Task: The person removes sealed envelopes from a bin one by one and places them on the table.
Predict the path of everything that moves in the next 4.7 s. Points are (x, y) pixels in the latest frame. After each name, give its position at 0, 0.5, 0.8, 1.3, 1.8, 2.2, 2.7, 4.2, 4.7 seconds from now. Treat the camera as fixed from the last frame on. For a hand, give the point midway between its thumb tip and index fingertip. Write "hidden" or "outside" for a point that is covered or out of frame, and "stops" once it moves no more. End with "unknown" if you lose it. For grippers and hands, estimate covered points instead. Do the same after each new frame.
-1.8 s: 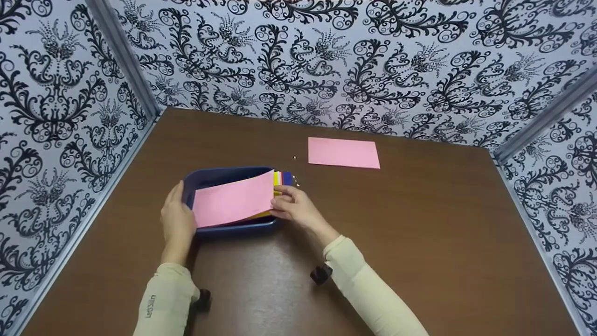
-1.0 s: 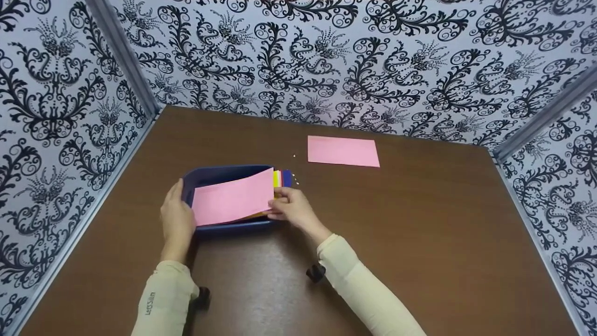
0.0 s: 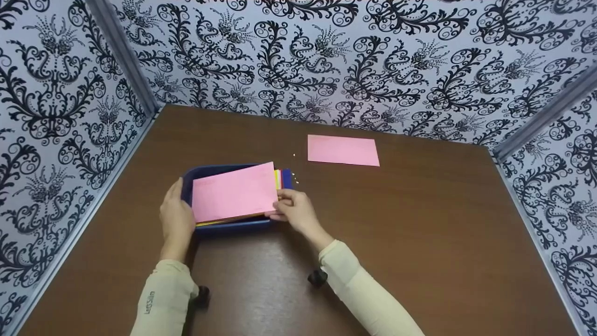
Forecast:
pink envelope: (234, 194) (234, 190) (236, 188) (242, 183) (248, 180) (254, 176) (265, 173) (306, 161) (323, 165)
right hand: (275, 202) (278, 205) (282, 204) (287, 202) (292, 199) (298, 197) (307, 195) (345, 191) (358, 193)

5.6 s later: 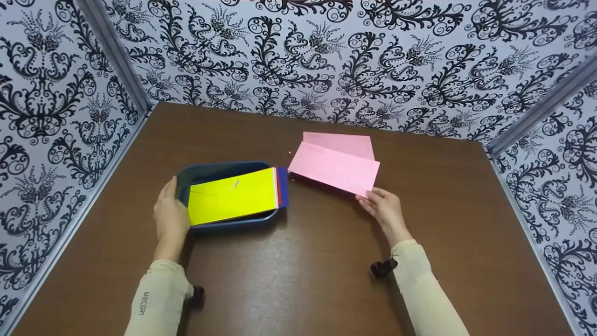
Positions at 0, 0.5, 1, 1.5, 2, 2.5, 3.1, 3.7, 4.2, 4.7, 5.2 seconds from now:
pink envelope: (334, 168) (336, 179) (339, 180) (340, 179) stops
right hand: (369, 193) (376, 196) (379, 197) (381, 196) (382, 193) (383, 191) (384, 189) stops

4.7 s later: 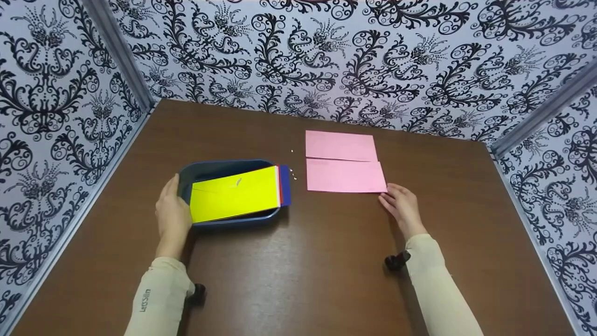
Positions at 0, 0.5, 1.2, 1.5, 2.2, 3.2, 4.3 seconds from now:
right hand: (390, 189) (390, 189) (389, 190) (387, 189) (378, 188) (361, 187) (342, 189)

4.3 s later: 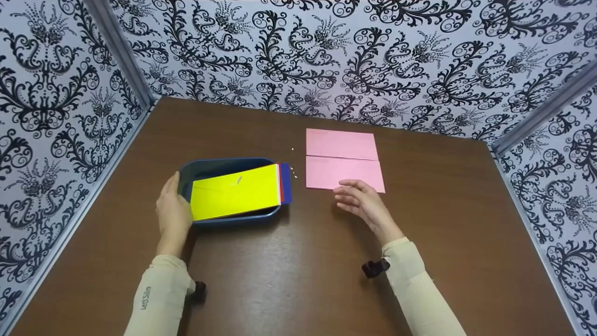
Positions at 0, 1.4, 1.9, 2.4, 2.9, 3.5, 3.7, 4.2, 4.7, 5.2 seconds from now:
right hand: (343, 187) (319, 189) (305, 184) (293, 182) (288, 182) (293, 178) (297, 178) (296, 182) (291, 187) (289, 190)

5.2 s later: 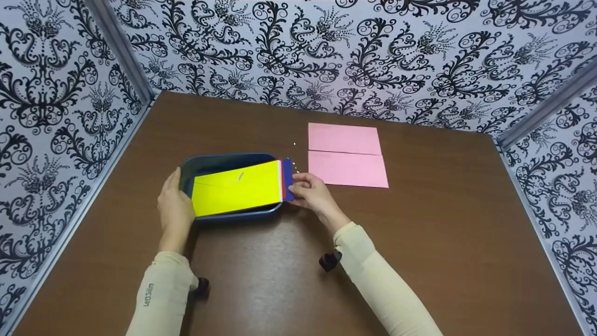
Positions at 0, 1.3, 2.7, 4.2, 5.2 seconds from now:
dark blue envelope: (288, 179) (296, 178) (311, 173) (326, 177) (338, 179)
right hand: (291, 185) (306, 182) (340, 171) (366, 179) (386, 186)

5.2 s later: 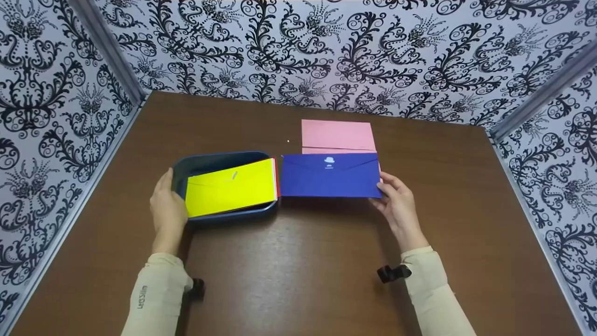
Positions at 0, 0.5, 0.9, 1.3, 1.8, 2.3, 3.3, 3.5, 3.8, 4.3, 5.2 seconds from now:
dark blue envelope: (330, 175) (338, 181) (340, 187) (342, 192) (344, 197) (346, 201) stops
right hand: (379, 181) (385, 188) (387, 193) (388, 198) (390, 203) (393, 207) stops

